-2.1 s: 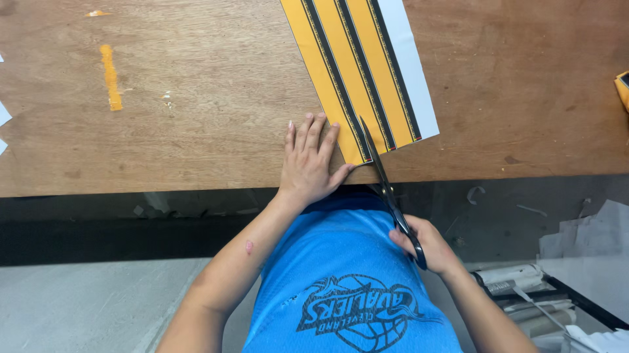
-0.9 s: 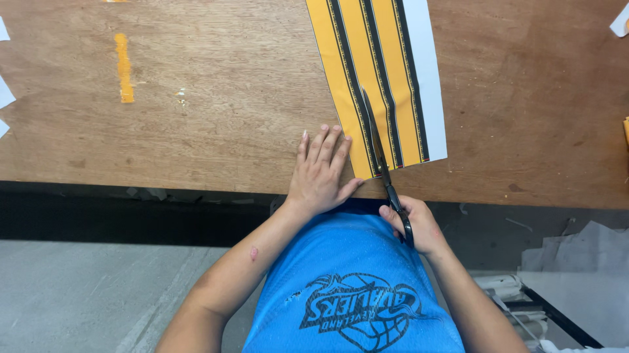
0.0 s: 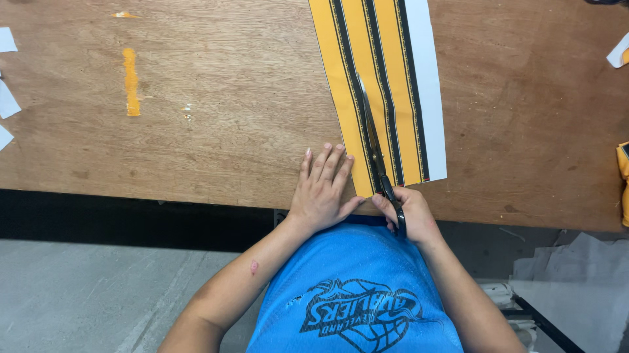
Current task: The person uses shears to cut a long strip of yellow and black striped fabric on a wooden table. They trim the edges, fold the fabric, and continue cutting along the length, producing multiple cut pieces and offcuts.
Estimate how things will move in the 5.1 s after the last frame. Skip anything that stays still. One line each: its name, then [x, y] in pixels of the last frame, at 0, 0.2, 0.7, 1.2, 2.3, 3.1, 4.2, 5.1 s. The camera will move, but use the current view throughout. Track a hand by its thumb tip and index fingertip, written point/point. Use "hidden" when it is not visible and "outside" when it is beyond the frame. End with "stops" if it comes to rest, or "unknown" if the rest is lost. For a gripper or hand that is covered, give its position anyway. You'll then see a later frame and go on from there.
black tailor shears: [379, 167] [379, 165] [371, 146] [370, 138] [366, 89] [356, 60] [349, 22] outside
yellow and black striped fabric with white border: [381, 88] [382, 82] [376, 66] [376, 59] [372, 31] [369, 24] [366, 6] outside
left hand: [361, 199]/[349, 156] [360, 194]/[349, 153] [349, 129]/[333, 72] [350, 124]/[334, 70] [350, 116]/[336, 66] [348, 114]/[335, 64] [346, 107]/[333, 58] outside
right hand: [374, 197]/[381, 209] [373, 198]/[378, 206] [366, 175]/[376, 193] [363, 174]/[377, 190] [359, 121]/[367, 140] [352, 88]/[361, 112] [340, 54]/[348, 77] [335, 14]/[344, 45]

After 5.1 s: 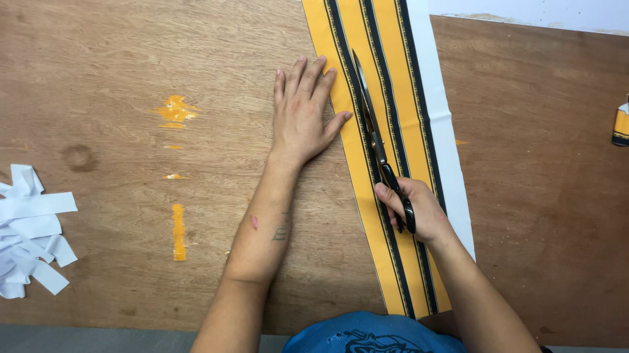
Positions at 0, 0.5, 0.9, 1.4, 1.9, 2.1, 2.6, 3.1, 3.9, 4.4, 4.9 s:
black tailor shears: [379, 153] [376, 134] [366, 111] [365, 113] [363, 110] [360, 98] [357, 80] [354, 67] [346, 44] [341, 29] [337, 11]
yellow and black striped fabric with white border: [395, 127] [396, 122] [391, 117] [390, 118] [389, 116] [390, 111] [387, 97] [385, 83] [390, 146] [388, 137] [386, 128]
right hand: [374, 184]/[384, 205] [371, 168]/[382, 190] [361, 144]/[375, 169] [357, 147]/[373, 172] [356, 141]/[373, 169] [354, 127]/[370, 155] [352, 106]/[368, 136] [350, 92]/[365, 124] [340, 64]/[357, 98] [328, 54]/[349, 80] [324, 24]/[351, 60]

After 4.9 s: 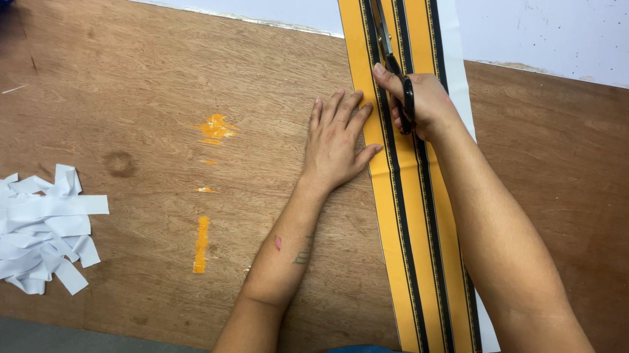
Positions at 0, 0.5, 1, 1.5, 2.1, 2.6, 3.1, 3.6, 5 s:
black tailor shears: [389, 57] [388, 50] [409, 61] [559, 333] [578, 335] [579, 334] [589, 331] [625, 330] outside
yellow and black striped fabric with white border: [421, 167] [421, 164] [431, 173] [442, 175] [442, 175] [442, 175] [442, 175] [447, 201] [473, 289]
narrow yellow fabric strip with one black stripe: hidden [386, 174] [388, 177] [355, 199] [412, 309] [338, 253] hidden hidden hidden
left hand: [378, 148]/[367, 103] [378, 148]/[368, 104] [383, 152]/[372, 107] [344, 168]/[342, 161] [415, 303]/[415, 268] [340, 245]/[326, 236] outside [448, 247]/[444, 211] [328, 310]/[331, 297]
right hand: [375, 68]/[395, 102] [374, 57]/[391, 90] [399, 85]/[413, 116] [511, 349]/outside [533, 344]/[548, 352] [538, 346]/[550, 351] [548, 349]/[555, 349] outside outside

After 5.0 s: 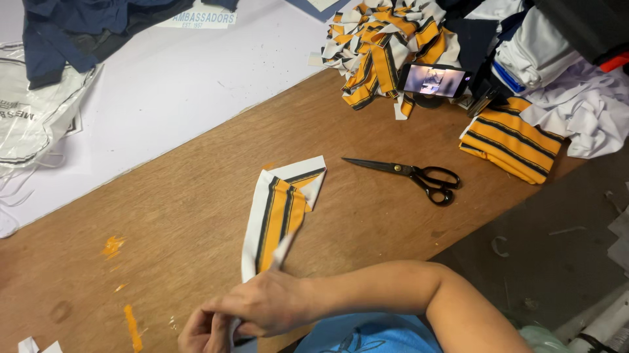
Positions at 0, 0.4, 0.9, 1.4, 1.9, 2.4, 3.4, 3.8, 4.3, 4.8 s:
black tailor shears: [408, 171] [408, 171] [408, 171] [408, 171] [408, 171] [408, 171] [408, 171] [408, 171] [398, 153] [401, 213]
yellow and black striped fabric with white border: [274, 221] [284, 220] [290, 238] [252, 104] [248, 92] [220, 151] [241, 163] [245, 155] [240, 152] [242, 171]
left hand: [219, 312]/[221, 303] [269, 297]/[268, 284] [313, 327]/[315, 300] [264, 183]/[265, 190] [142, 97]/[144, 90] [250, 187]/[245, 173] [317, 248]/[309, 231] [329, 258]/[320, 237] [344, 255]/[330, 227] [348, 268]/[335, 238]
right hand: [239, 335]/[210, 309] [283, 295]/[281, 279] outside/[295, 338] outside/[223, 3] [288, 73]/[273, 73] [323, 216]/[314, 208] [327, 236]/[318, 213] [384, 200]/[384, 182] [426, 172]/[420, 156] [410, 249]/[423, 243]

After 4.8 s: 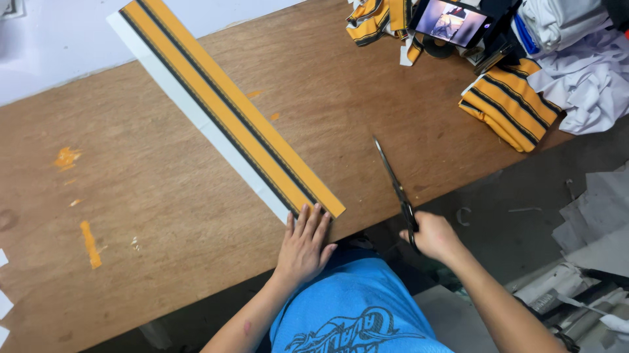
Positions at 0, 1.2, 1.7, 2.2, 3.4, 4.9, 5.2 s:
black tailor shears: [402, 196] [346, 269] [347, 270] [345, 271] [319, 248] [329, 237] [327, 234]
yellow and black striped fabric with white border: [226, 113] [268, 176] [272, 183] [275, 186] [275, 183] [239, 129] [241, 129]
left hand: [335, 246]/[326, 212] [305, 243]/[302, 238] [305, 244]/[302, 238] [304, 244]/[301, 240] [306, 248]/[305, 242] [287, 212]/[277, 203] [282, 209]/[279, 205]
right hand: [401, 234]/[415, 230] [370, 306]/[381, 302] [367, 305]/[383, 302] [365, 308]/[378, 306] [341, 278]/[354, 281] [340, 268]/[359, 267] [338, 266]/[354, 266]

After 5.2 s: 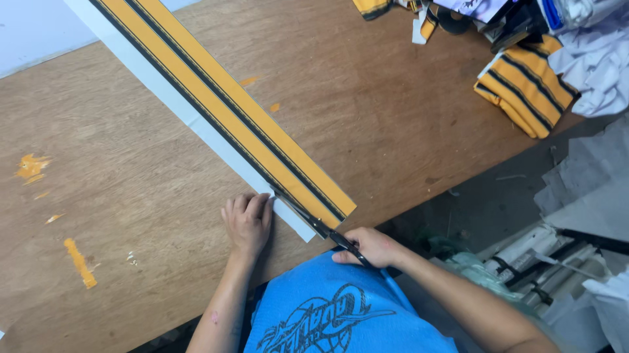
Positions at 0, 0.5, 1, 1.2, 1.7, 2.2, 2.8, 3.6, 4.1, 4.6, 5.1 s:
black tailor shears: [325, 230] [306, 218] [304, 217] [299, 212] [279, 196] [271, 189] [262, 177] [239, 156] [209, 135] [202, 127] [190, 113]
yellow and black striped fabric with white border: [214, 108] [239, 147] [246, 154] [248, 155] [241, 147] [235, 143] [228, 138] [224, 132] [216, 125] [212, 118] [208, 112]
left hand: [269, 201]/[265, 197] [264, 200]/[258, 195] [261, 201]/[257, 197] [262, 201]/[258, 198] [261, 204]/[257, 198] [259, 202]/[255, 197] [257, 203]/[253, 194] [257, 202]/[253, 194] [255, 199]/[252, 192] stops
right hand: [335, 260]/[350, 258] [320, 252]/[336, 256] [314, 246]/[333, 252] [313, 247]/[331, 251] [289, 222]/[307, 230] [284, 215]/[304, 223] [271, 205]/[290, 211] [247, 185]/[266, 192] [221, 157]/[247, 170] [212, 149]/[239, 163] [195, 139]/[222, 147]

